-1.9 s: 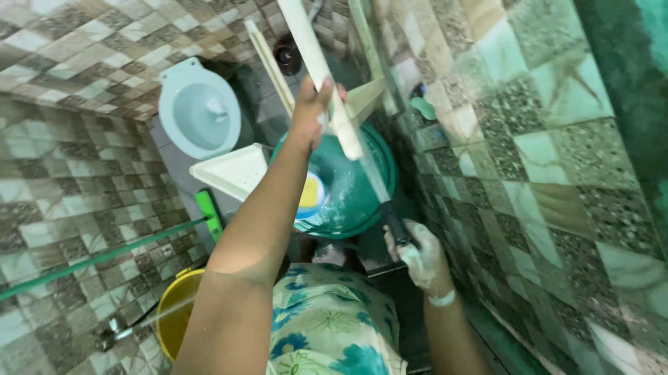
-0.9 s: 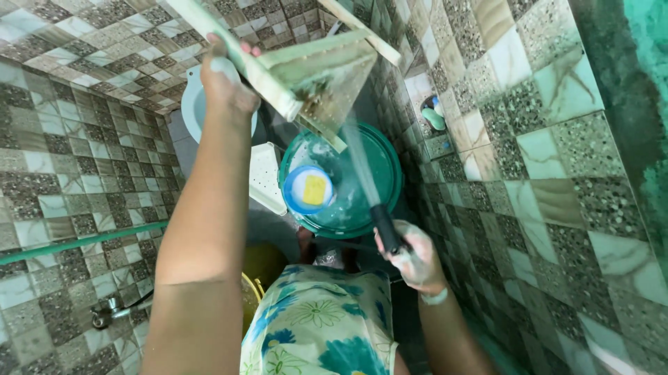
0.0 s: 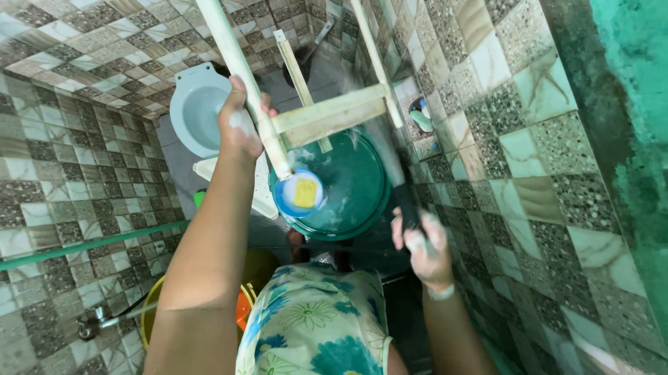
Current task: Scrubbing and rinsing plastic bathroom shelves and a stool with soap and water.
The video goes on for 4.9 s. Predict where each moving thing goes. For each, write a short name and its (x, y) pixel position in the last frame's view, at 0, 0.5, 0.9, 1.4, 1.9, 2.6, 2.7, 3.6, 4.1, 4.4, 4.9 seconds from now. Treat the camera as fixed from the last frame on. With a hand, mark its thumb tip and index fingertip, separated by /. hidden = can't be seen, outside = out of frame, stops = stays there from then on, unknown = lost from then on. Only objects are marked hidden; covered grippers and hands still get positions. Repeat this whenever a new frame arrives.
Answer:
white plastic corner shelf with legs: (326, 112) (326, 114) (324, 109) (329, 98) (336, 93) (335, 104) (337, 107) (352, 151) (337, 160) (327, 162) (329, 169)
black handheld hose sprayer: (407, 207) (418, 215) (412, 216) (396, 235) (411, 234) (404, 240) (401, 248) (409, 244) (414, 251) (410, 253) (425, 254)
left hand: (232, 77)/(251, 86) (228, 77)/(248, 85) (225, 75)/(245, 82) (237, 75)/(255, 75) (237, 73)/(261, 76) (242, 86)/(259, 87) (246, 88)/(259, 86) (353, 123)/(344, 121) (356, 141)/(348, 129) (361, 149)/(349, 128) (382, 172)/(369, 135)
right hand: (410, 232)/(397, 219) (422, 234)/(411, 223) (413, 242)/(403, 226) (404, 252)/(394, 237) (415, 251)/(404, 237) (405, 264)/(397, 248) (407, 265)/(395, 251) (417, 265)/(408, 254) (420, 268)/(411, 253) (418, 272)/(409, 260) (432, 272)/(420, 261)

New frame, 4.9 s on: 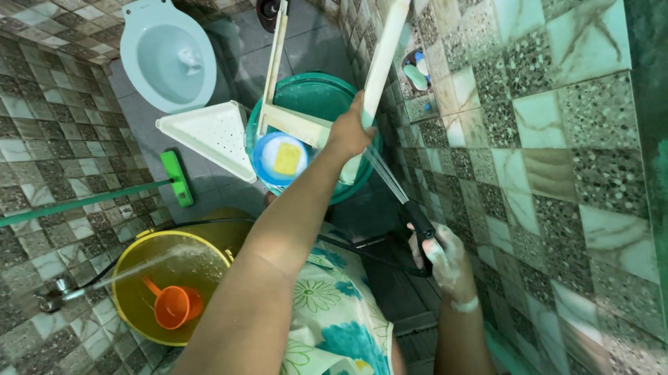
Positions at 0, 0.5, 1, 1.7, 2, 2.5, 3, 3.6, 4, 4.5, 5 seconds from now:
black handheld hose sprayer: (419, 221) (441, 216) (351, 200) (46, 298) outside hidden hidden hidden hidden hidden hidden
left hand: (373, 130)/(360, 87) (365, 131)/(361, 103) (322, 190)/(320, 189) (5, 340)/outside outside unknown
right hand: (427, 240)/(413, 227) (447, 239)/(431, 216) (345, 231)/(344, 201) (106, 293)/(88, 281) (18, 308)/outside unknown

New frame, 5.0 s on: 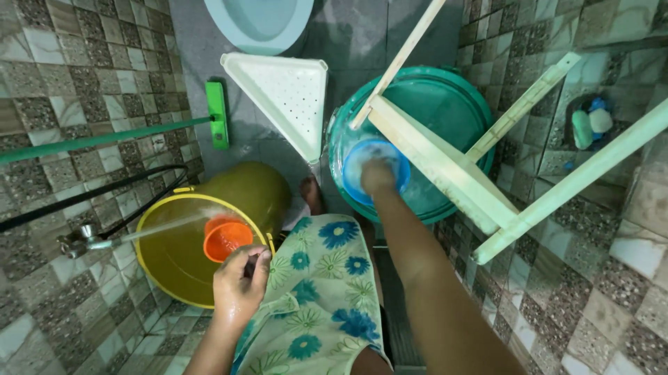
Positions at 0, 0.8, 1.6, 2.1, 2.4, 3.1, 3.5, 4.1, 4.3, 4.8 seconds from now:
white plastic corner shelf with legs: (449, 165) (428, 154) (494, 145) (447, 186) (413, 135) (330, 126) (316, 116) (357, 146) (353, 157) (413, 161)
yellow sponge: (369, 178) (365, 204) (624, 198) (521, 320) outside outside outside outside outside outside
left hand: (265, 255)/(261, 251) (542, 215)/(532, 159) (587, 195)/(591, 180) (523, 163)/(576, 224) (543, 254)/(555, 168) (445, 277)/(462, 198) (409, 258)/(427, 189) (406, 301)/(425, 237) (417, 315)/(437, 242) (463, 264)/(478, 199)
right hand: (364, 168)/(365, 164) (360, 208)/(370, 190) (574, 211)/outside (521, 295)/(593, 285) outside (637, 149)/(665, 115) (557, 210)/(610, 218) unknown

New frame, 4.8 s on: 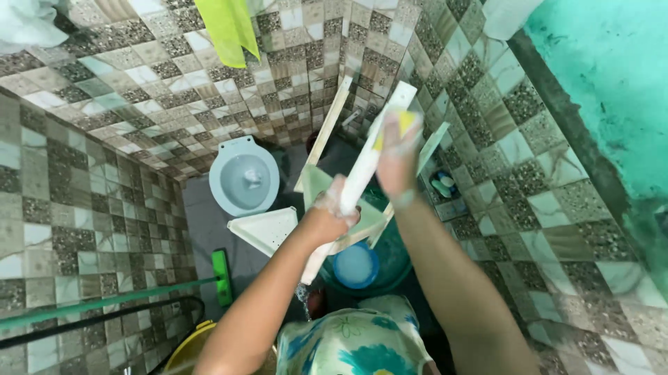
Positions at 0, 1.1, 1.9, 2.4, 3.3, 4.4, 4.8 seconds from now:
white plastic corner shelf with legs: (339, 203) (389, 211) (388, 196) (382, 206) (358, 212) (372, 203) (349, 212)
yellow sponge: (398, 127) (387, 178) (393, 180) (423, 192) (398, 207) (449, 247) (402, 233)
left hand: (356, 210)/(349, 186) (391, 196)/(373, 171) (348, 132)/(358, 141) (326, 129)/(350, 136) (314, 158)/(343, 157) (256, 171)/(287, 163) (244, 146)/(264, 137)
right hand: (386, 125)/(390, 124) (395, 147)/(395, 142) (387, 182)/(389, 174) (407, 201)/(409, 193) (399, 210)/(404, 184) (476, 210)/(464, 217) (384, 244)/(393, 226)

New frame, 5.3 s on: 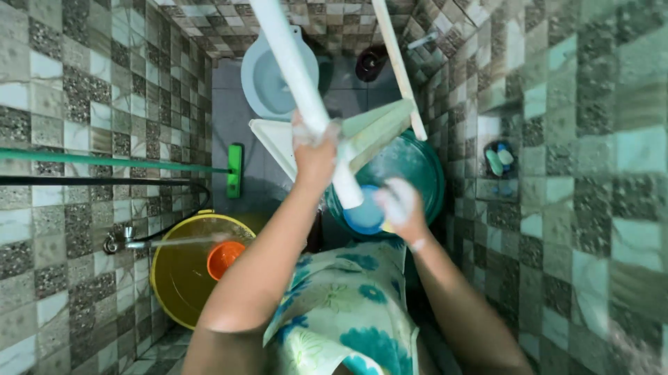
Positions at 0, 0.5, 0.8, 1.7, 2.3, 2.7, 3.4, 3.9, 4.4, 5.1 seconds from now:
white plastic corner shelf with legs: (365, 133) (339, 142) (334, 147) (368, 160) (379, 169) (384, 165) (396, 155) (394, 154) (397, 158) (390, 168)
yellow sponge: (389, 221) (361, 218) (361, 210) (422, 177) (410, 152) (413, 156) (402, 171) (404, 158) (381, 184) (432, 146)
left hand: (335, 125)/(315, 106) (292, 147)/(269, 125) (290, 156)/(268, 137) (319, 167)/(307, 152) (332, 165)/(319, 154) (345, 159)/(329, 149) (355, 156)/(341, 148) (359, 153)/(346, 145) (359, 158)/(346, 151) (345, 163)/(326, 155)
right hand: (378, 195)/(385, 191) (369, 208)/(368, 205) (361, 223)/(361, 217) (412, 189)/(422, 174) (401, 175)/(402, 160) (404, 176)/(405, 168) (413, 172)/(415, 162) (401, 177)/(394, 166) (391, 191)/(386, 181) (424, 159)/(427, 149)

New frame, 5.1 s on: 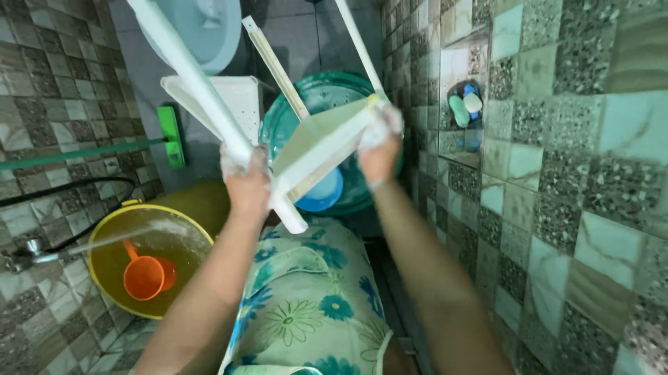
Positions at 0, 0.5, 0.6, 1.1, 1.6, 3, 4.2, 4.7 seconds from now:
white plastic corner shelf with legs: (322, 144) (319, 137) (321, 139) (323, 138) (319, 141) (320, 139) (329, 131) (335, 127)
yellow sponge: (376, 106) (360, 134) (367, 125) (343, 164) (334, 184) (341, 169) (361, 136) (315, 179)
left hand: (260, 148)/(237, 137) (257, 146)/(241, 136) (256, 147)/(240, 139) (260, 147)/(244, 143) (251, 147)/(236, 141) (265, 154)/(226, 135) (273, 132)/(244, 117) (279, 127)/(250, 112)
right hand: (367, 125)/(369, 110) (346, 164)/(337, 154) (354, 149)/(347, 137) (344, 158)/(352, 148) (341, 175)/(346, 156) (340, 172)/(347, 158) (354, 158)/(359, 144) (330, 175)/(327, 169)

